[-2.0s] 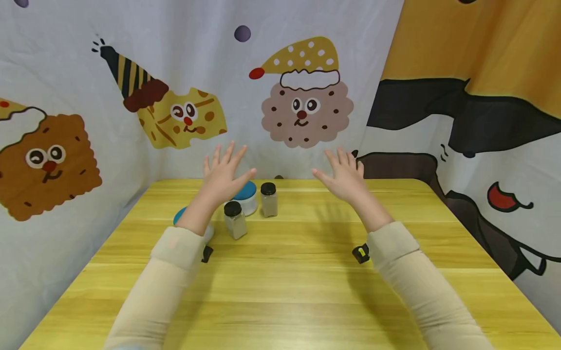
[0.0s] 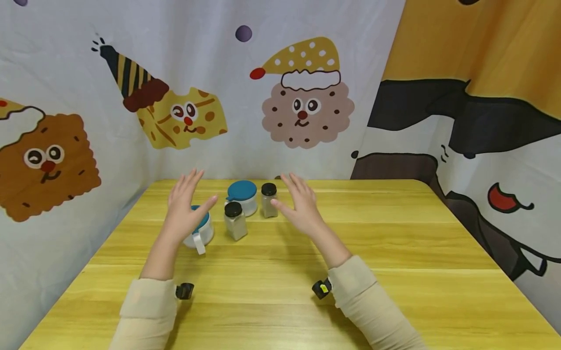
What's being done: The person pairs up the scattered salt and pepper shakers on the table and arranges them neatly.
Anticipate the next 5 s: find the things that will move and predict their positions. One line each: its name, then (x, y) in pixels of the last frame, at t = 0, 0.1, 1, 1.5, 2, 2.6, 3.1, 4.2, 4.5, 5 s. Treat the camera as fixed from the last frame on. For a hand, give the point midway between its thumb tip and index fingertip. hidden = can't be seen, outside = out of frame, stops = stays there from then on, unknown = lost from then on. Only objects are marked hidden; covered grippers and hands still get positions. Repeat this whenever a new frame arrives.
left hand: (209, 183) (208, 185) (201, 196) (197, 199) (192, 204) (188, 209) (188, 213) stops

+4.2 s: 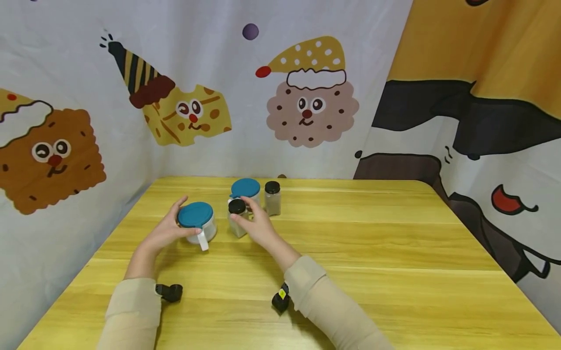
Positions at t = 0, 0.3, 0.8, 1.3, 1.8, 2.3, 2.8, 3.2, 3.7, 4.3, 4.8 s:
white seasoning pot with blue lid: (197, 222) (198, 222) (198, 222) (198, 222) (198, 222) (198, 221) (197, 217) (196, 215) (197, 214) (201, 211) (206, 210)
glass shaker with black cap: (238, 218) (239, 217) (239, 217) (238, 217) (239, 218) (239, 218) (239, 218) (240, 218) (241, 219) (246, 219) (251, 218)

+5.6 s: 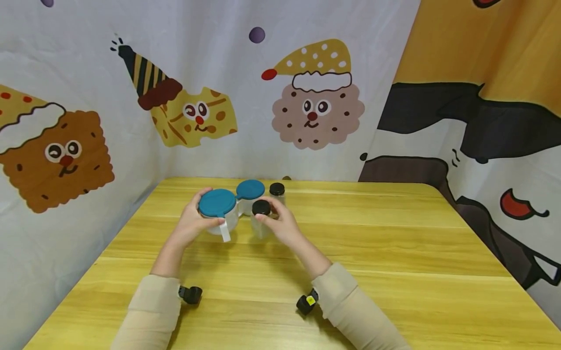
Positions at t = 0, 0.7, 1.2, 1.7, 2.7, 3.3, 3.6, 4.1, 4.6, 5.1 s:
white seasoning pot with blue lid: (218, 211) (225, 212) (231, 214) (236, 215) (250, 217) (258, 217) (265, 216) (275, 216) (287, 217) (302, 217)
glass shaker with black cap: (262, 219) (269, 217) (275, 216) (282, 217) (291, 218) (301, 218) (308, 218) (315, 219) (327, 218) (336, 217)
left hand: (217, 203) (225, 204) (231, 206) (237, 208) (250, 210) (261, 209) (267, 209) (276, 209) (289, 209) (305, 210)
right hand: (258, 208) (265, 207) (273, 206) (281, 206) (290, 207) (300, 207) (307, 207) (316, 208) (327, 207) (339, 207)

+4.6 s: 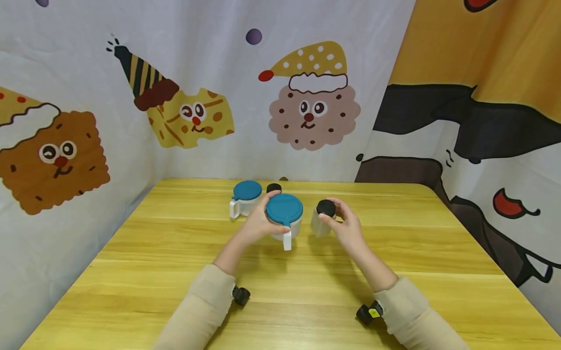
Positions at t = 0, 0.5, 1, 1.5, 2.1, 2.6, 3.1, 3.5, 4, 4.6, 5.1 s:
white seasoning pot with blue lid: (284, 217) (299, 217) (305, 217) (314, 217) (320, 217) (329, 219) (333, 220) (337, 222) (341, 224) (344, 227) (346, 230)
glass shaker with black cap: (323, 218) (333, 217) (344, 216) (351, 216) (360, 216) (368, 215) (373, 217) (373, 217) (376, 220) (380, 223) (378, 225)
left hand: (287, 209) (302, 210) (309, 209) (317, 209) (324, 209) (333, 211) (337, 212) (341, 213) (346, 216) unknown
right hand: (324, 207) (336, 207) (347, 206) (355, 204) (365, 203) (373, 203) (378, 205) (379, 205) (382, 207) (386, 210) (384, 212)

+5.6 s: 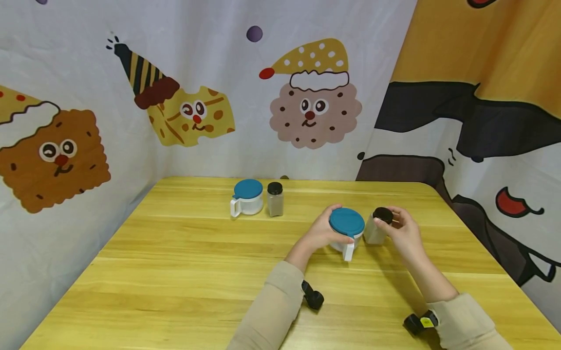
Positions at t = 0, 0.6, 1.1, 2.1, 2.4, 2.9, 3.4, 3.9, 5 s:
left hand: (350, 222) (351, 223) (351, 223) (351, 224) (351, 223) (350, 223) (349, 221) (349, 217) (347, 203)

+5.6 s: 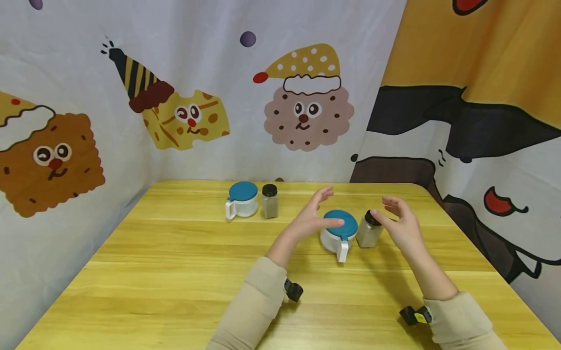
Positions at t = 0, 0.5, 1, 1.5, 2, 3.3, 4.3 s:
left hand: (340, 202) (334, 201) (325, 197) (311, 193) (298, 191) (269, 188) (247, 181)
right hand: (381, 203) (379, 201) (377, 199) (367, 195) (359, 192) (335, 180) (313, 179)

